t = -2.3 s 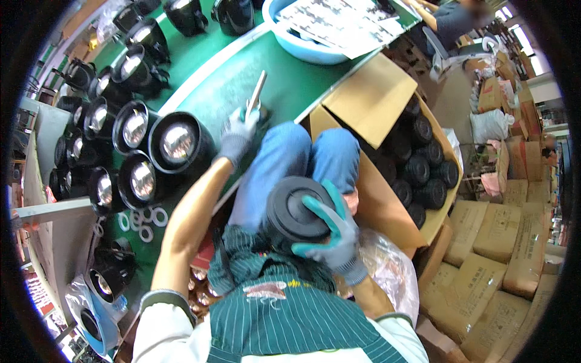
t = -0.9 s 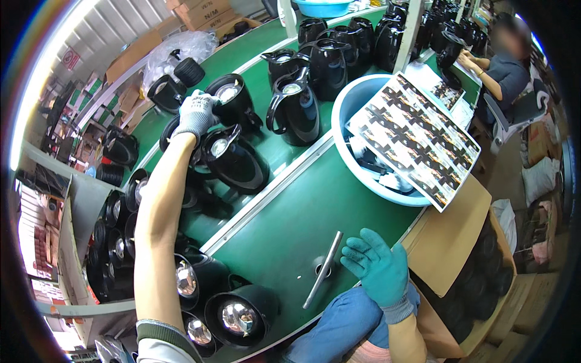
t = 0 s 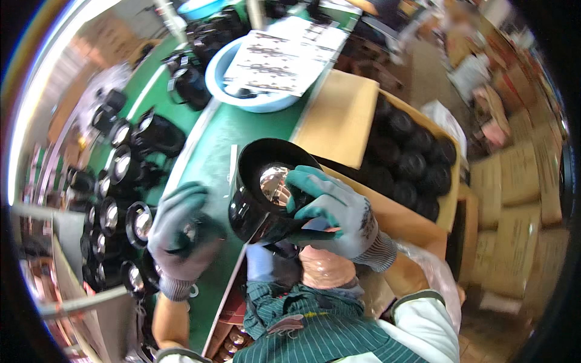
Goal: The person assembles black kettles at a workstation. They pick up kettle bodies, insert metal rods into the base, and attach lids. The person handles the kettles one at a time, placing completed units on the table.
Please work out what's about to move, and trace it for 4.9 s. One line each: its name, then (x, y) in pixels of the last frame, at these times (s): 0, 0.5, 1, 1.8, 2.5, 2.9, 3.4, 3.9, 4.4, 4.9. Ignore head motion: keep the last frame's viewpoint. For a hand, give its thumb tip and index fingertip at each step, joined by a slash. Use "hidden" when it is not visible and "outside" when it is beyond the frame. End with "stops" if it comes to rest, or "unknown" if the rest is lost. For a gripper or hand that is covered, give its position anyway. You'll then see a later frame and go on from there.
black kettle: (270, 191) (267, 248) (247, 257) (282, 266) (277, 255) (264, 246) (260, 245) (258, 244) (256, 242) (262, 240)
round black base lid: hidden hidden hidden (327, 265) (330, 233) (315, 238) (312, 233) (316, 219) (315, 220) (330, 216)
left hand: (208, 225)/(197, 195) (263, 261)/(257, 237) (262, 260)/(253, 235) (277, 267)/(275, 244) (230, 252)/(230, 239) (236, 263)/(222, 232) (217, 238)/(216, 225) (218, 245)/(211, 227) (224, 248)/(209, 220) (204, 241)/(212, 220)
right hand: (293, 242)/(303, 212) (322, 304)/(321, 279) (394, 160)/(418, 146) (334, 309)/(319, 265) (326, 235)/(320, 207) (325, 268)/(310, 203) (322, 253)/(311, 198) (321, 237)/(309, 207) (311, 234)/(306, 189) (338, 230)/(313, 190)

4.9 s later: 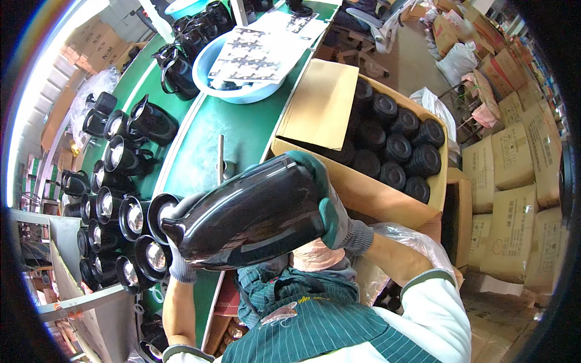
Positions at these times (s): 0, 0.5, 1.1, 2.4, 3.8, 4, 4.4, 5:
black kettle: (250, 215) (185, 147) (180, 136) (172, 91) stops
black kettle: (117, 125) (117, 125) (117, 125) (102, 105) (250, 239) (223, 237) (243, 222) (250, 240)
round black base lid: (313, 186) (212, 117) hidden hidden hidden hidden hidden hidden
round black base lid: hidden hidden hidden hidden hidden hidden (375, 151) (290, 231)
left hand: (194, 215)/(202, 197) (157, 155)/(146, 141) (164, 120)/(157, 123) (95, 114)/(95, 102) (231, 230)/(240, 221) (225, 223)/(237, 215) (221, 219)/(241, 210) (198, 228)/(225, 223)
right hand: (321, 198)/(297, 162) (265, 141)/(255, 125) (184, 121)/(170, 134) (193, 131)/(193, 131) (315, 268)/(308, 234) (358, 163)/(377, 143) (362, 166)/(384, 135) (306, 279)/(285, 192)

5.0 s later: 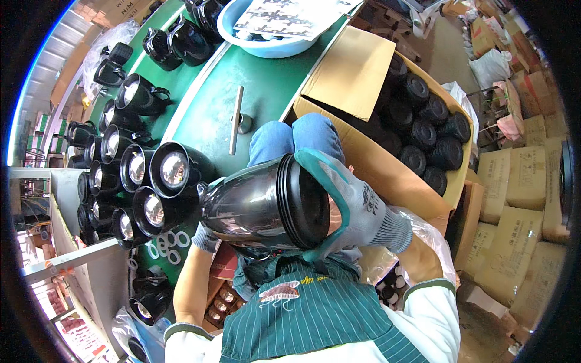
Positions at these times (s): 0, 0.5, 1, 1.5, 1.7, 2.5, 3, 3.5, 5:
black kettle: (259, 204) (264, 199) (272, 192) (269, 192) (264, 185) (269, 184) (279, 198) (277, 217) hidden
round black base lid: (306, 201) (327, 181) (333, 192) (330, 193) (335, 167) (339, 174) (309, 197) (332, 227) hidden
left hand: (203, 184)/(233, 182) (212, 191)/(215, 173) (207, 189)/(213, 166) (216, 192)/(215, 168) (211, 176)/(199, 149) (215, 179)/(209, 149) unknown
right hand: (313, 256)/(308, 156) (308, 226)/(308, 157) (327, 227)/(334, 143) (323, 213)/(332, 147) (329, 211)/(334, 144) (342, 178)/(322, 148) (318, 255)/(324, 142) (311, 289)/(312, 171) (368, 184)/(352, 151)

